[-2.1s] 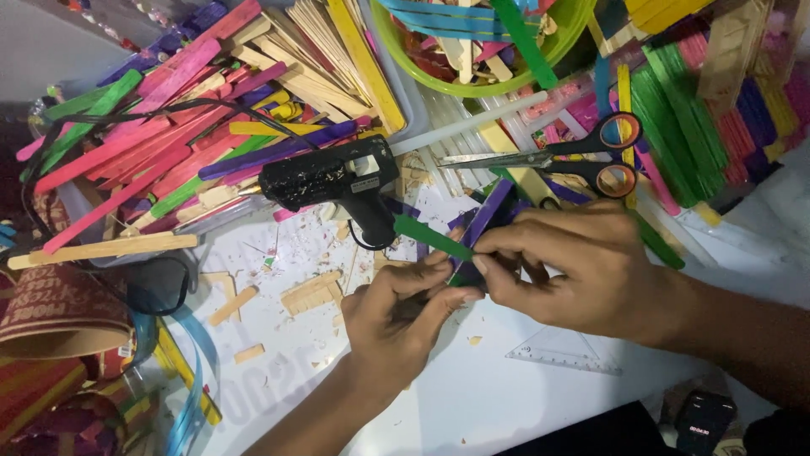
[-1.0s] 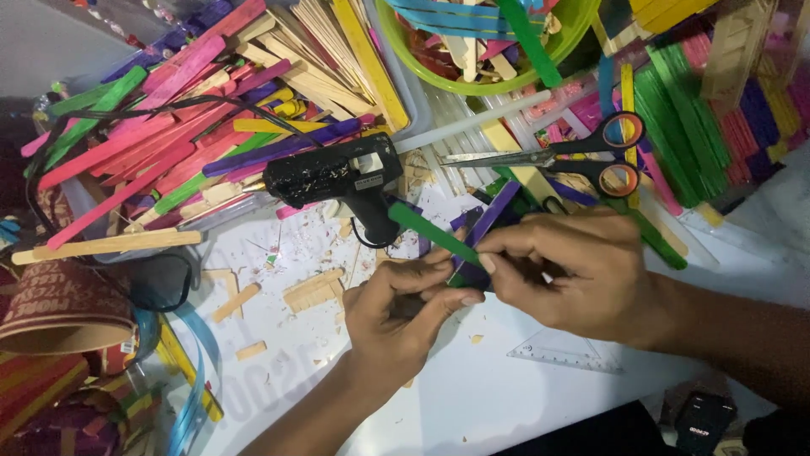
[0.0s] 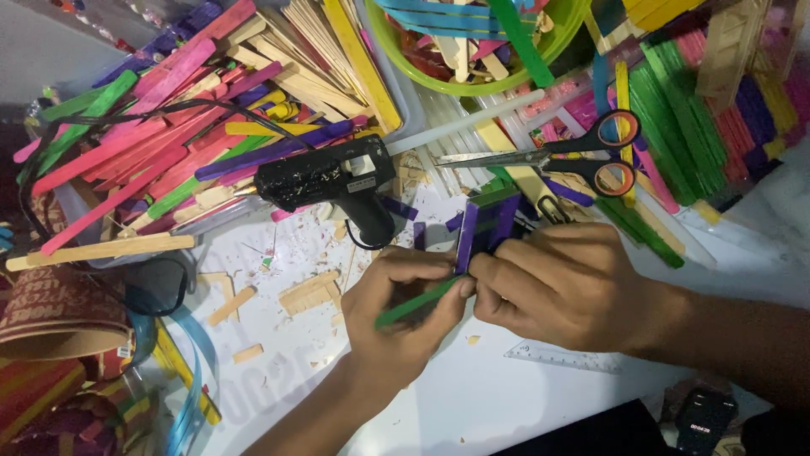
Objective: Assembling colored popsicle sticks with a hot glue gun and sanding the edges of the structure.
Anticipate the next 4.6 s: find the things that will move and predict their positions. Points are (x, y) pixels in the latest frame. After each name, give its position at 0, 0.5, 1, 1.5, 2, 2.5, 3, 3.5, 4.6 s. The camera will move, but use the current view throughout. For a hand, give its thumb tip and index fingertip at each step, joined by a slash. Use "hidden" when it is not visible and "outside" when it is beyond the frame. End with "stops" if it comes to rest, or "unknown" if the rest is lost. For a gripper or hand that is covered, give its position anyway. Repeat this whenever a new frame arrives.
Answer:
purple and green striped popsicle stick box: (486, 228) (484, 233) (488, 229) (493, 230) (495, 233) (508, 252) (476, 290) (467, 281) (450, 337)
green popsicle stick: (418, 301) (403, 288) (425, 291) (413, 285) (414, 285) (425, 277) (416, 269) (427, 216) (504, 267)
left hand: (468, 290)/(446, 275) (456, 279)/(443, 270) (464, 284)/(463, 269) (463, 280)/(455, 259) (463, 278)/(460, 263) (462, 279)/(460, 272) (427, 276)/(452, 271) (441, 276)/(437, 258) (427, 293)/(453, 257)
right hand: (486, 266)/(482, 267) (478, 268)/(481, 264) (481, 275)/(483, 265) (485, 262)/(487, 263) (488, 263)/(496, 263) (580, 223)/(622, 244) (499, 255)/(473, 233) (494, 264)/(484, 249) (547, 235)/(559, 222)

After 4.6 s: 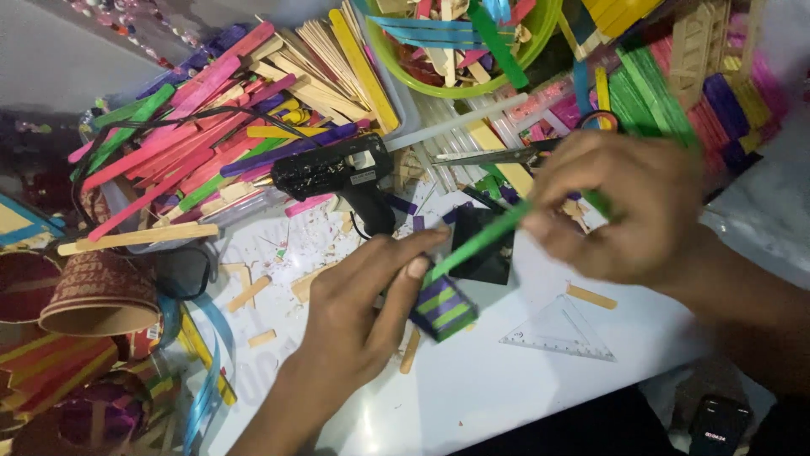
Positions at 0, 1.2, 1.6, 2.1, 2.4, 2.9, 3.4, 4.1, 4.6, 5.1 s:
purple and green striped popsicle stick box: (439, 308) (375, 290) (379, 288) (388, 301) (393, 292) (392, 286) stops
green popsicle stick: (481, 238) (424, 298) (435, 274) stops
pale yellow utility knife: (502, 157) (502, 157) (502, 157) (502, 157) (502, 157) (502, 157) (502, 157) (516, 173) (498, 324) (459, 331)
thin purple stick piece: (419, 224) (419, 224) (419, 253) (439, 298) (444, 278) (440, 266) stops
left hand: (419, 267)/(442, 238) (391, 337)/(374, 307) (395, 334)/(366, 317) (410, 342)/(379, 286) (421, 323)/(382, 265) (419, 325)/(383, 266) (414, 322)/(388, 269) (408, 346)/(385, 348) (377, 325)/(370, 293) (402, 324)/(391, 283)
right hand: (524, 215)/(537, 207) (440, 273)/(422, 279) (449, 293)/(415, 278) (456, 274)/(453, 287) (453, 278)/(452, 265) (530, 216)/(505, 191) (538, 204)/(529, 166) (567, 205)/(538, 148) (546, 316)/(489, 288) (493, 286)/(452, 279)

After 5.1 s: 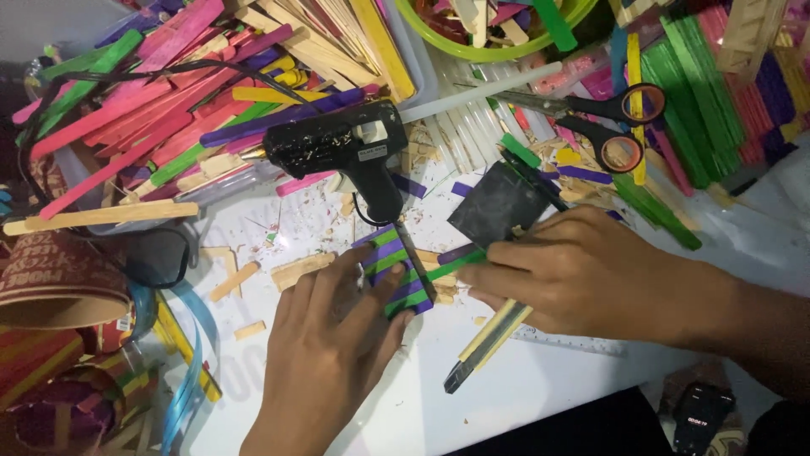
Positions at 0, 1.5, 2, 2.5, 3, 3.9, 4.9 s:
purple and green striped popsicle stick box: (396, 271) (433, 257) (457, 227) stops
green popsicle stick: (456, 263) (469, 325) (462, 302) (453, 307) stops
pale yellow utility knife: (491, 339) (543, 218) (551, 204) (493, 266) (477, 235) (483, 242) (483, 245)
left hand: (405, 318)/(395, 273) (436, 303)/(437, 275) (428, 282)/(447, 248) (421, 282)/(434, 257) (407, 272)/(437, 254) (418, 278)/(435, 255) (421, 276)/(438, 253)
right hand: (505, 278)/(461, 269) (526, 235)/(513, 213) (572, 223)/(513, 194) (575, 267)/(523, 240) (546, 262)/(514, 238) (575, 273)/(521, 238) (571, 266)/(521, 240)

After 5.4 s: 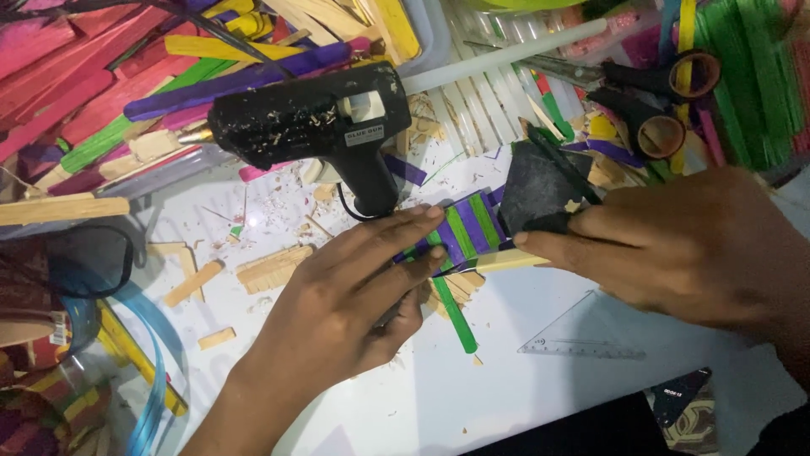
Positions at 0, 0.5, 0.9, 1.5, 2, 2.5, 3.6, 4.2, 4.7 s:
pale yellow utility knife: (506, 260) (519, 253) (510, 260) (511, 261) (510, 262) (518, 255) (524, 256) (511, 260) (509, 271)
right hand: (588, 261)/(531, 234) (604, 267)/(542, 229) (588, 262)/(534, 234) (595, 267)/(536, 233) (590, 264)/(534, 235) (594, 259)/(536, 229) (614, 264)/(545, 230) (600, 259)/(533, 231) (588, 266)/(526, 240)

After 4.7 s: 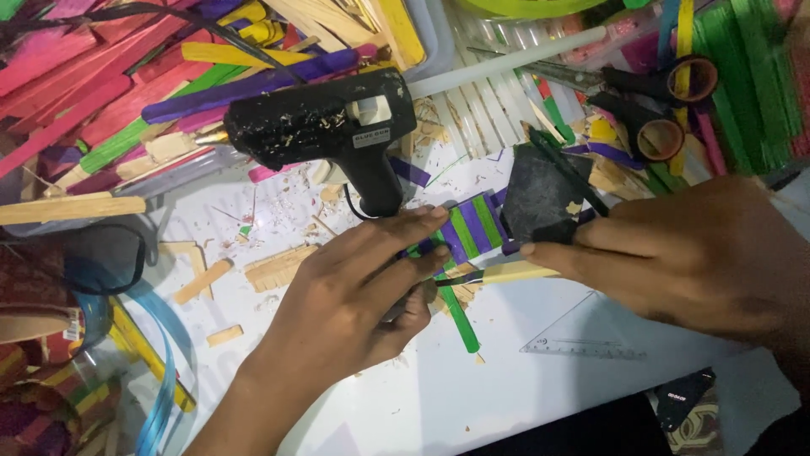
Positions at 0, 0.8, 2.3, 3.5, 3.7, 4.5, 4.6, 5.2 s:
purple and green striped popsicle stick box: (467, 232) (470, 231) (466, 235) (446, 257) (438, 253) (482, 288) (489, 305) (463, 318)
green popsicle stick: (458, 317) (458, 317) (458, 317) (522, 345) (471, 316) (556, 382) (561, 357) (491, 253)
pale yellow utility knife: (511, 272) (527, 263) (509, 264) (602, 157) stops
left hand: (427, 279)/(437, 268) (427, 279)/(440, 265) (422, 279)/(440, 262) (454, 341)/(423, 320) (454, 345)/(409, 313) (445, 350)/(444, 304) (450, 352)/(464, 313) (447, 339)/(446, 287)
right hand: (589, 268)/(528, 242) (602, 261)/(538, 235) (587, 255)/(529, 237) (494, 345)/(470, 305) (482, 333)/(454, 309) (510, 395)/(504, 349) (516, 378)/(508, 328) (495, 323)/(489, 248)

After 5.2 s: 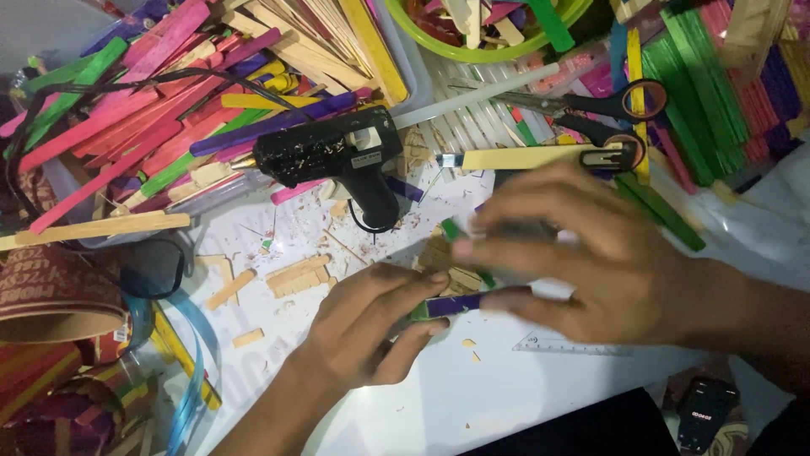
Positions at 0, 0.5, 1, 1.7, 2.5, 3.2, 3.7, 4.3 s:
purple and green striped popsicle stick box: (451, 305) (453, 298) (465, 290) (449, 302) (431, 319) (429, 354) (424, 370) (428, 383)
black sandpaper square: (516, 203) (516, 203) (516, 203) (520, 216) (507, 212) (413, 286) (414, 314) (419, 252)
left hand: (439, 326)/(436, 280) (439, 319)/(425, 280) (432, 313)/(430, 286) (394, 309)/(399, 297) (407, 297)/(414, 257) (388, 299)/(391, 296) (389, 309)/(386, 305) (395, 306)/(402, 308)
right hand: (478, 309)/(466, 241) (493, 292)/(502, 283) (488, 277)/(468, 249) (531, 219)/(516, 188) (555, 233)/(548, 225) (458, 336)/(425, 311) (444, 350)/(425, 332) (455, 286)/(435, 279)

